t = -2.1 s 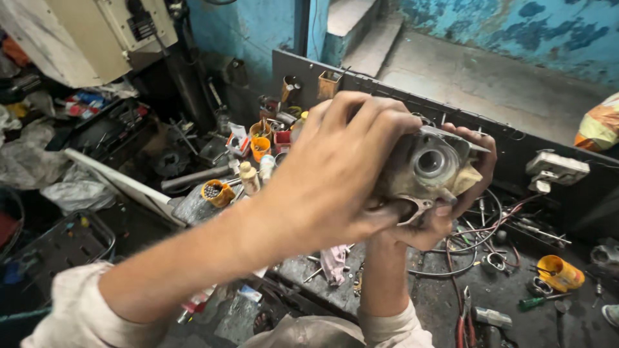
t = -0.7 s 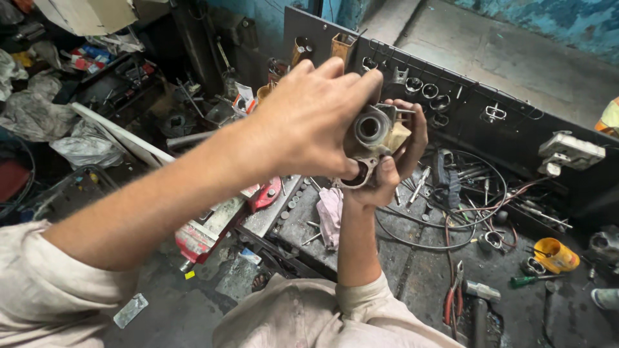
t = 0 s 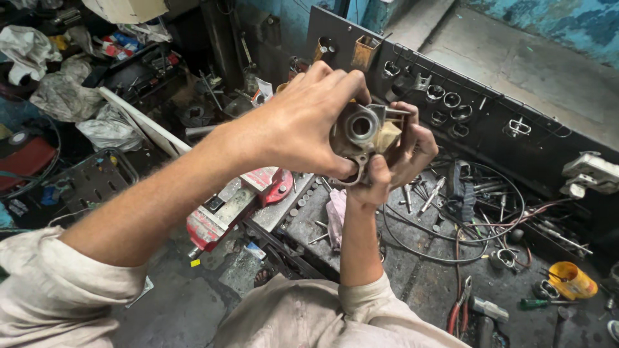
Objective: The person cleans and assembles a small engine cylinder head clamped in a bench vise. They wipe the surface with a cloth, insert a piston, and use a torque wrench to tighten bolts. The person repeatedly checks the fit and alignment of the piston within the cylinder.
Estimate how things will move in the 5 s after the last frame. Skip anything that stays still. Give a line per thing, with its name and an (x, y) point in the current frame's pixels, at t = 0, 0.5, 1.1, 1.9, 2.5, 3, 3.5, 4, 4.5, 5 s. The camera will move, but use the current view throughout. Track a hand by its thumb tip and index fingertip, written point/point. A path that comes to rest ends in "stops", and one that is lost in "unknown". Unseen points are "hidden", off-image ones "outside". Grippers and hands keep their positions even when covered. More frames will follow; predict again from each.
aluminium engine cylinder head with intake pipe: (366, 135) (362, 143) (335, 133) (338, 133) (275, 182) (256, 198) (248, 208) (251, 212) (246, 204) (244, 203)
steel vise handle: hidden hidden hidden hidden (193, 254) (193, 254) (193, 254) (211, 278) (164, 232) (219, 278)
left hand: (345, 168)/(361, 100) (305, 193)/(357, 124) (285, 155)/(323, 120) (284, 181)/(264, 122) (222, 183)/(247, 171) (209, 170)/(232, 159) (210, 179)/(228, 170) (197, 254)/(217, 256) (134, 209)/(160, 198) (267, 295)/(272, 289)
right hand: (379, 158)/(416, 126) (330, 174)/(404, 172) (309, 180)/(368, 165) (315, 178)/(375, 171) (329, 154)/(337, 132) (299, 229)/(296, 209) (274, 245)/(273, 231) (274, 249)/(273, 235) (272, 243)/(270, 228) (271, 241)/(269, 227)

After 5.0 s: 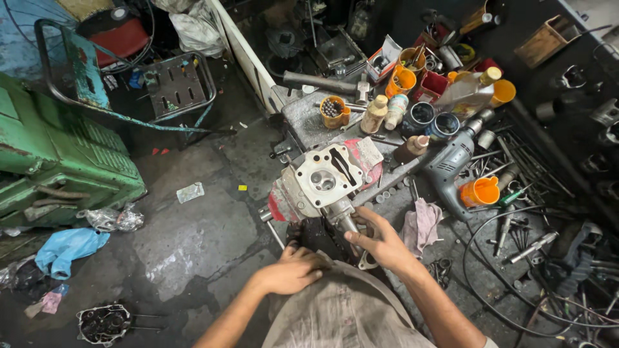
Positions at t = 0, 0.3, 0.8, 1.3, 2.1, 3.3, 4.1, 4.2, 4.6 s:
steel vise handle: (277, 235) (279, 224) (273, 230) stops
pink cloth rag: (423, 224) (423, 224) (423, 224) (423, 224) (423, 224) (423, 224) (423, 224) (423, 224) (414, 238)
left hand: (319, 275)/(323, 268) (304, 260)/(301, 238) (287, 238)/(296, 238) (255, 217)/(267, 216) (288, 178)/(300, 161) (291, 167)/(308, 148) (269, 175)/(264, 163) (257, 191)/(248, 178) (318, 270)/(314, 266)
right hand: (346, 235)/(345, 216) (347, 234)/(352, 211) (345, 231)/(347, 210) (348, 234)/(352, 212) (359, 179)/(355, 178) (426, 190)/(439, 172) (393, 179)/(395, 170) (402, 190)/(408, 178) (424, 228)/(424, 219)

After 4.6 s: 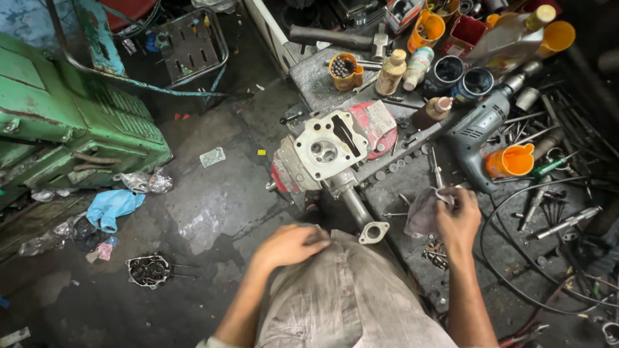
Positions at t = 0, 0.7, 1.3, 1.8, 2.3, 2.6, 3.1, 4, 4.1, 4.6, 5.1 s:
pink cloth rag: (426, 211) (409, 212) (393, 216) (442, 224) (423, 215) (412, 230) (344, 263) (296, 275) (308, 264) (320, 301) (333, 304)
steel T-handle tool: (437, 172) (437, 172) (471, 210) (455, 242) (380, 265) (370, 279) (341, 269) (283, 273) (290, 266) (263, 309) (306, 307)
left hand: (324, 239)/(321, 234) (401, 191)/(389, 165) (392, 194)/(387, 183) (449, 257)/(452, 238) (380, 273)/(383, 253) (369, 285)/(374, 270) (344, 262)/(339, 251) (280, 263)/(281, 257) (286, 253)/(287, 249) (279, 302)/(280, 294) (305, 301)/(311, 293)
right hand: (441, 199)/(442, 189) (441, 199)/(448, 191) (469, 220)/(470, 218) (448, 268)/(456, 256) (433, 240)/(451, 217) (422, 258)/(423, 230) (342, 268)/(343, 257) (282, 288)/(286, 270) (298, 279)/(302, 262) (302, 308)/(296, 283) (320, 330)/(307, 304)

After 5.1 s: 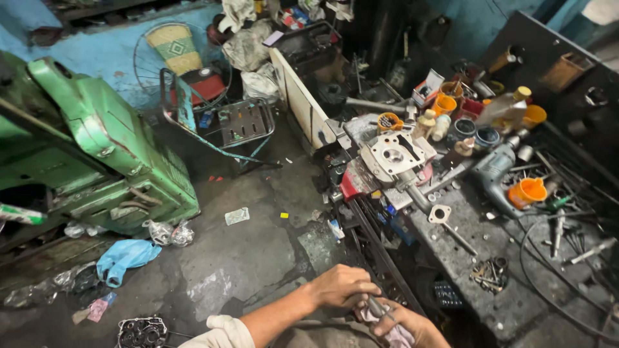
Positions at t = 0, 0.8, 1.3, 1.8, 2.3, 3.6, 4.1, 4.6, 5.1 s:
pink cloth rag: (389, 326) (366, 293) (411, 316) (481, 252) stops
steel T-handle tool: (373, 304) (356, 288) (350, 273) (354, 295) (327, 292) (451, 300) (468, 288) (464, 252) (448, 262)
left hand: (370, 302)/(378, 291) (360, 281)/(354, 285) (357, 278)/(352, 272) (355, 267)/(349, 280) (331, 260)/(326, 276) (460, 269)/(446, 286) (460, 257)/(448, 275) (465, 227)/(458, 246) (447, 237)/(442, 257)
right hand: (385, 338)/(369, 314) (367, 298)/(367, 273) (416, 299)/(410, 282) (382, 297)/(373, 317) (342, 317)/(344, 311) (473, 330)/(465, 320) (504, 315)/(500, 305) outside outside

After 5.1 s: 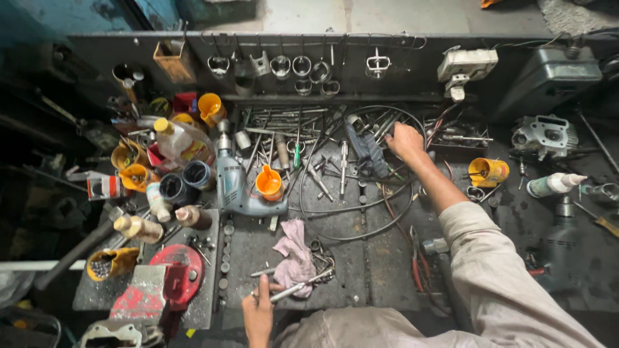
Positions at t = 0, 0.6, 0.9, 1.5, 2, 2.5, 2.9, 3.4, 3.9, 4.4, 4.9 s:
steel T-handle tool: (287, 292) (287, 272) (299, 293) (315, 347) outside outside outside outside outside outside outside
small blue valve seat cutter: hidden (362, 194) (344, 239) (327, 302) outside outside outside outside outside hidden hidden
left hand: (264, 278)/(281, 289) (292, 278)/(289, 264) (306, 295)/(303, 280) (307, 344)/(313, 337) outside outside outside outside outside outside outside
right hand: (384, 136)/(395, 130) (367, 197)/(359, 185) (349, 244)/(342, 231) (340, 335)/(331, 335) (297, 347)/outside outside outside outside outside outside outside

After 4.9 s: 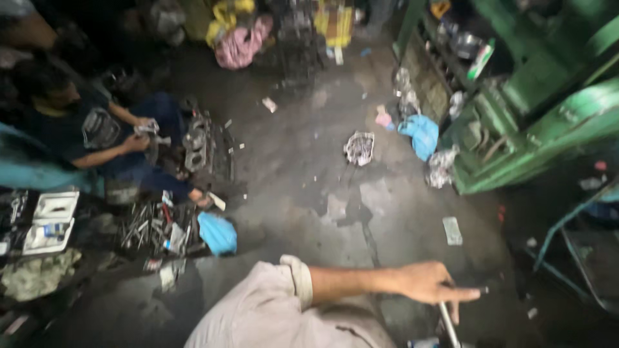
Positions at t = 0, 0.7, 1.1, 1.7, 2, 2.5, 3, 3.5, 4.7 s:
steel T-handle tool: (449, 326) (444, 319) (448, 321) (447, 339) (435, 347) outside outside outside outside
small blue valve seat cutter: hidden hidden (461, 347) outside outside outside outside outside outside
left hand: (472, 299)/(453, 317) (466, 288)/(451, 312) (469, 288)/(453, 312) (469, 307)/(450, 329) (457, 316)/(441, 337) (454, 322)/(436, 340) (484, 329)/(457, 340) outside outside
right hand: (462, 329)/(472, 326) (468, 327)/(477, 324) (471, 329)/(481, 327) (465, 345)/(475, 343) outside outside outside outside outside

